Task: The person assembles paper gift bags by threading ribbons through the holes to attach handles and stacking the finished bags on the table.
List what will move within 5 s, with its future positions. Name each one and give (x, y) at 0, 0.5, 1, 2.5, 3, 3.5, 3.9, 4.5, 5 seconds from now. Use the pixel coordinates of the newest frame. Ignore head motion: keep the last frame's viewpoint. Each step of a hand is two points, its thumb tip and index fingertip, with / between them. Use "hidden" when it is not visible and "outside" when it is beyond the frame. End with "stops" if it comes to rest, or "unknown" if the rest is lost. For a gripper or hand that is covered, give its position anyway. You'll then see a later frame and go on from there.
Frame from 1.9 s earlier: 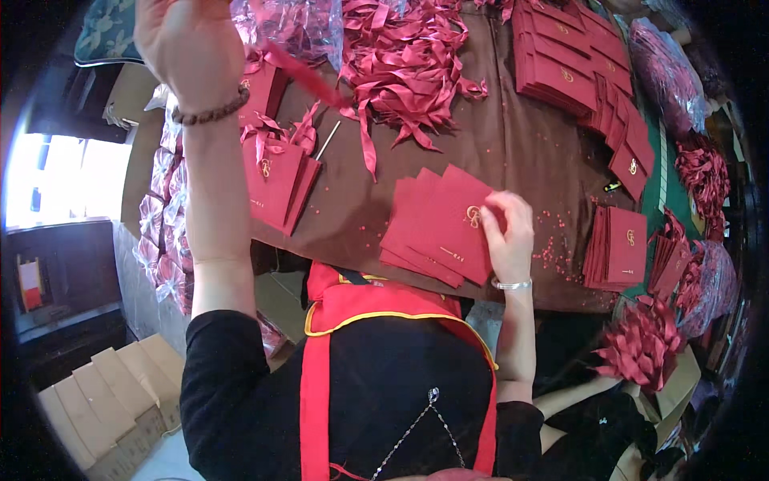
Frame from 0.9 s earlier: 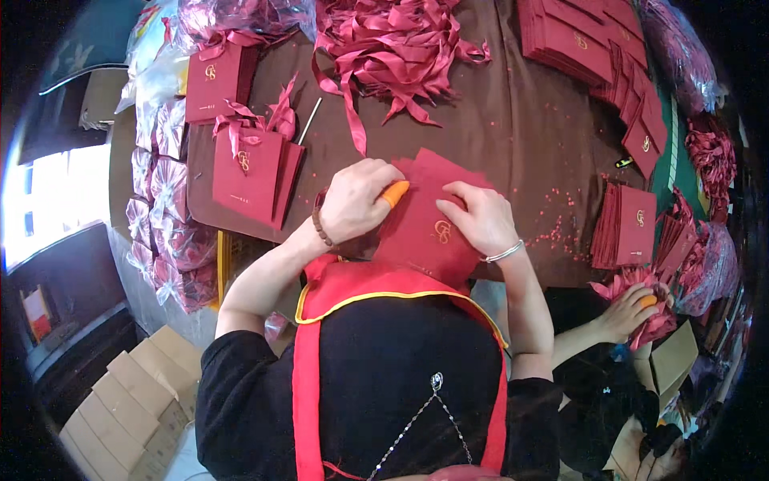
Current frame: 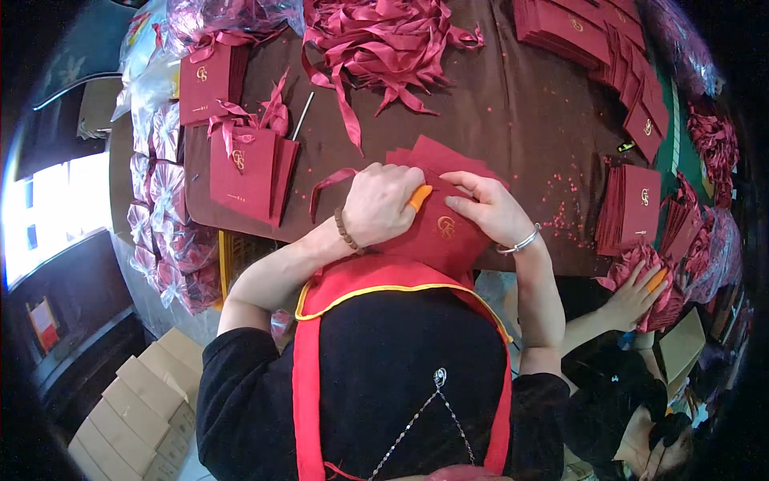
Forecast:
red paper gift bag: (435, 228) (431, 231) (430, 234) (427, 233) (426, 236) (430, 235) (428, 235) (416, 237) (413, 251)
pink satin ribbon: (330, 182) (331, 182) (330, 181) (331, 178) (331, 185) (332, 180) (336, 180) (391, 224) (382, 237)
left hand: (419, 193)/(414, 186) (420, 196)/(415, 190) (418, 196)/(411, 190) (416, 198)/(411, 193) (414, 203)/(408, 199) (415, 214)/(413, 207) (409, 221)/(412, 209) (410, 181)/(408, 176) (405, 206)/(405, 211)
right hand: (448, 200)/(439, 178) (444, 204)/(436, 181) (442, 205)/(435, 183) (440, 207)/(429, 187) (435, 218)/(429, 196) (434, 213)/(432, 188) (431, 215)/(432, 193) (423, 214)/(427, 194) (420, 229)/(425, 214)

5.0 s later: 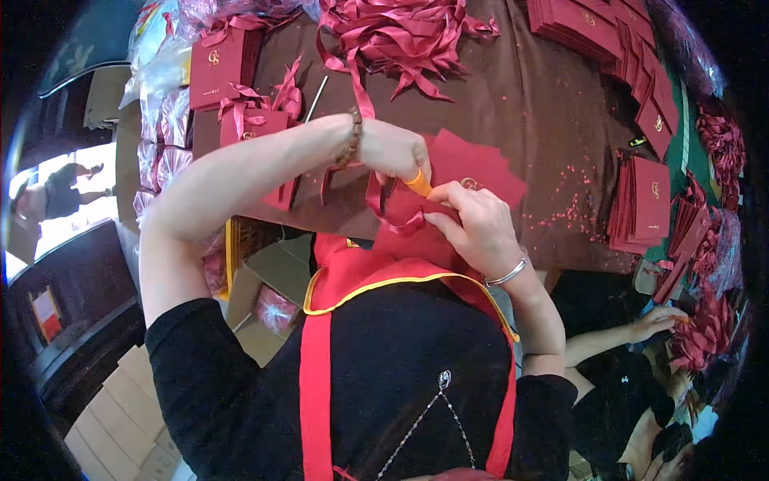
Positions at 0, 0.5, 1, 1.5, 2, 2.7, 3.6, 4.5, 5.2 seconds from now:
red paper gift bag: (427, 237) (428, 232) (427, 223) (439, 207) (427, 209) (424, 220) (431, 227) (432, 222) (426, 226)
pink satin ribbon: (394, 224) (395, 214) (404, 200) (399, 184) (403, 169) (420, 140) (425, 138) (424, 141) (422, 135)
left hand: (419, 191)/(417, 197) (431, 186)/(433, 185) (422, 160)/(446, 111) (363, 195)/(368, 199) (324, 205)/(380, 142) (450, 174)/(466, 149) (447, 198)/(446, 189) (446, 201)/(442, 197) (445, 194)/(451, 184)
right hand: (433, 215)/(439, 199) (435, 213)/(443, 196) (456, 218)/(464, 198) (481, 197)/(486, 179) (461, 194)/(465, 173) (455, 205)/(470, 185) (463, 205)/(466, 188) stops

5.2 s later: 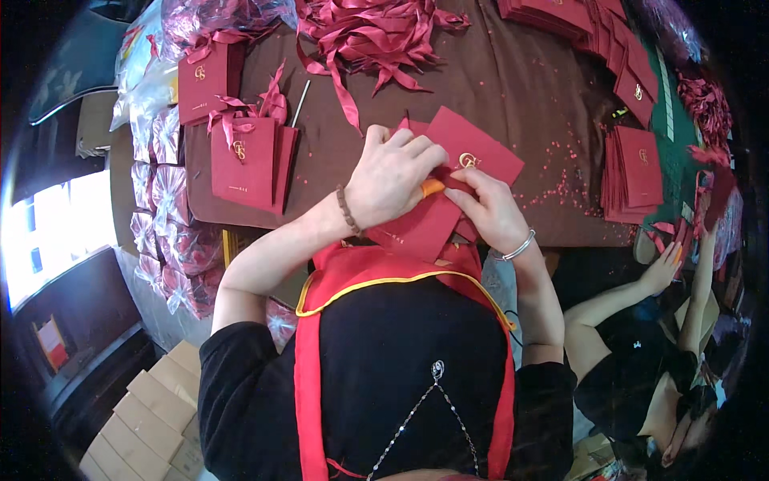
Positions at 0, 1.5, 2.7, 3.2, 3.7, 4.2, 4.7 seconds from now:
red paper gift bag: (418, 214) (395, 209) (404, 174) (441, 178) (434, 198) (435, 210) (434, 210)
pink satin ribbon: (405, 125) (403, 181) (439, 132) (414, 108) (418, 136) (424, 148) (422, 141)
pink satin ribbon: (346, 101) (346, 101) (346, 101) (346, 101) (335, 85) (338, 136) (357, 123)
left hand: (433, 180)/(438, 169) (396, 117)/(395, 117) (371, 75)/(380, 64) (407, 156)/(407, 136) (339, 133)/(358, 112) (363, 210)/(373, 202) (404, 181)/(413, 167)
right hand: (452, 193)/(453, 177) (437, 197)/(442, 181) (441, 184)/(472, 145) (514, 183)/(517, 183) (447, 185)/(451, 157) (442, 176)/(452, 173) (446, 171)/(444, 165)

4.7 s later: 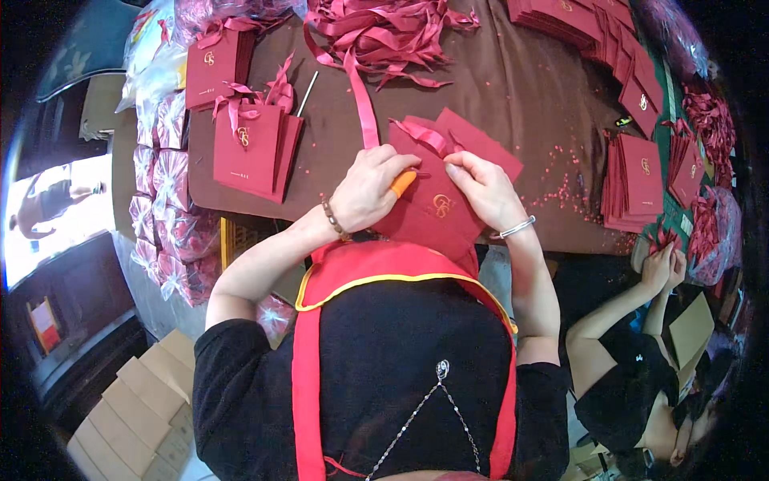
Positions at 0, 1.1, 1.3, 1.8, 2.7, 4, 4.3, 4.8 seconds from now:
red paper gift bag: (435, 207) (438, 220) (438, 220) (438, 220) (437, 222) stops
left hand: (407, 176)/(417, 163) (413, 192)/(421, 182) (417, 191)/(422, 182) (418, 187)/(417, 181) (415, 190)/(415, 187) (417, 192)/(415, 188) (427, 192)/(426, 187) (432, 191)/(433, 182)
right hand: (449, 168)/(448, 162) (447, 191)/(443, 174) (446, 193)/(443, 175) (447, 195)/(443, 175) (446, 194)/(444, 173) (449, 197)/(446, 177) (447, 199)/(442, 178) (450, 196)/(456, 178)

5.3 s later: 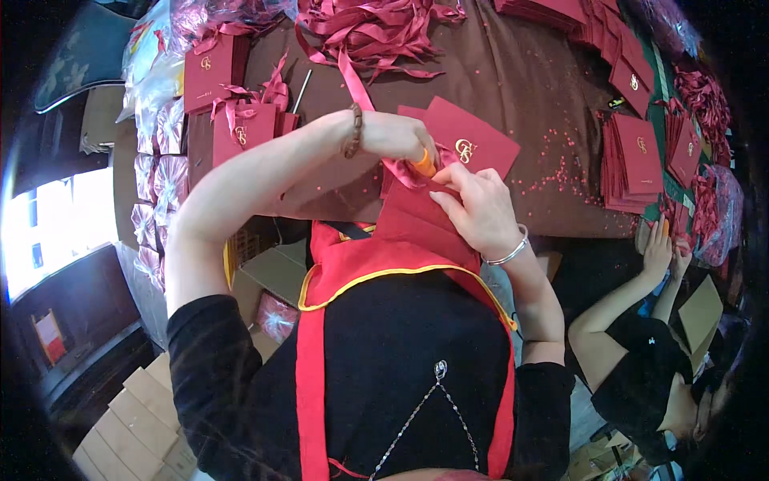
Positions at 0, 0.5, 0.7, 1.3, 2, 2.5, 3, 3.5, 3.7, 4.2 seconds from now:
red paper gift bag: (429, 219) (427, 216) (429, 214) (427, 208) (423, 204) (430, 200) (429, 202) (432, 208) (431, 205) (439, 213)
pink satin ribbon: (445, 156) (429, 150) (424, 148) (407, 142) (401, 140) (409, 137) (444, 128) (449, 149) (457, 151) (408, 134)
pink satin ribbon: (359, 94) (362, 95) (409, 154) (379, 139) (362, 145) (376, 140) (382, 131) (385, 137) (389, 127) (389, 156)
left hand: (420, 172)/(419, 177) (442, 157)/(437, 158) (439, 103)/(436, 95) (367, 98)/(343, 80) (310, 111)/(321, 111) (331, 126)/(341, 115) (445, 157)/(450, 145) (437, 172)/(441, 162) (440, 158)/(450, 142) (437, 188)/(451, 173)
right hand: (436, 195)/(441, 183) (434, 195)/(440, 184) (438, 188)/(442, 174) (441, 185)/(443, 160) (438, 177)/(447, 156) (455, 109)/(453, 99) (459, 190)/(464, 167) (475, 205)/(481, 192) (477, 194)/(478, 187) (472, 196)/(476, 186)

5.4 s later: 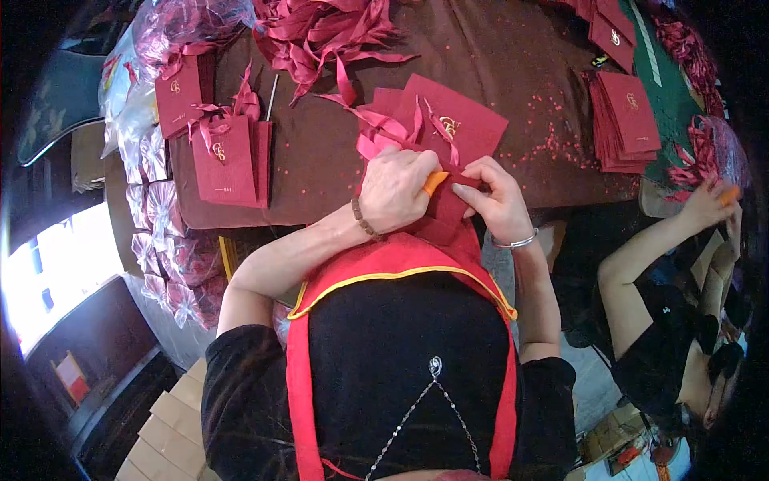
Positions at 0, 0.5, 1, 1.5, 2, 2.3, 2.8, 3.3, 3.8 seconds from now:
red paper gift bag: (434, 206) (433, 204) (431, 204) (431, 204) (436, 209) (435, 211) (434, 208) (428, 199) (425, 183)
pink satin ribbon: (389, 125) (385, 124) (385, 123) (381, 125) (386, 122) (386, 121) (386, 121) (399, 115) (416, 101)
pink satin ribbon: (373, 144) (367, 147) (360, 151) (356, 152) (360, 147) (360, 151) (359, 151) (369, 146) (382, 136)
right hand: (456, 188)/(459, 179) (455, 183)/(453, 167) (454, 183)/(458, 170) (451, 185)/(449, 167) (452, 182)/(453, 163) (455, 181)/(454, 164) (457, 183)/(454, 166) (456, 190)/(460, 172) (462, 189)/(471, 176)

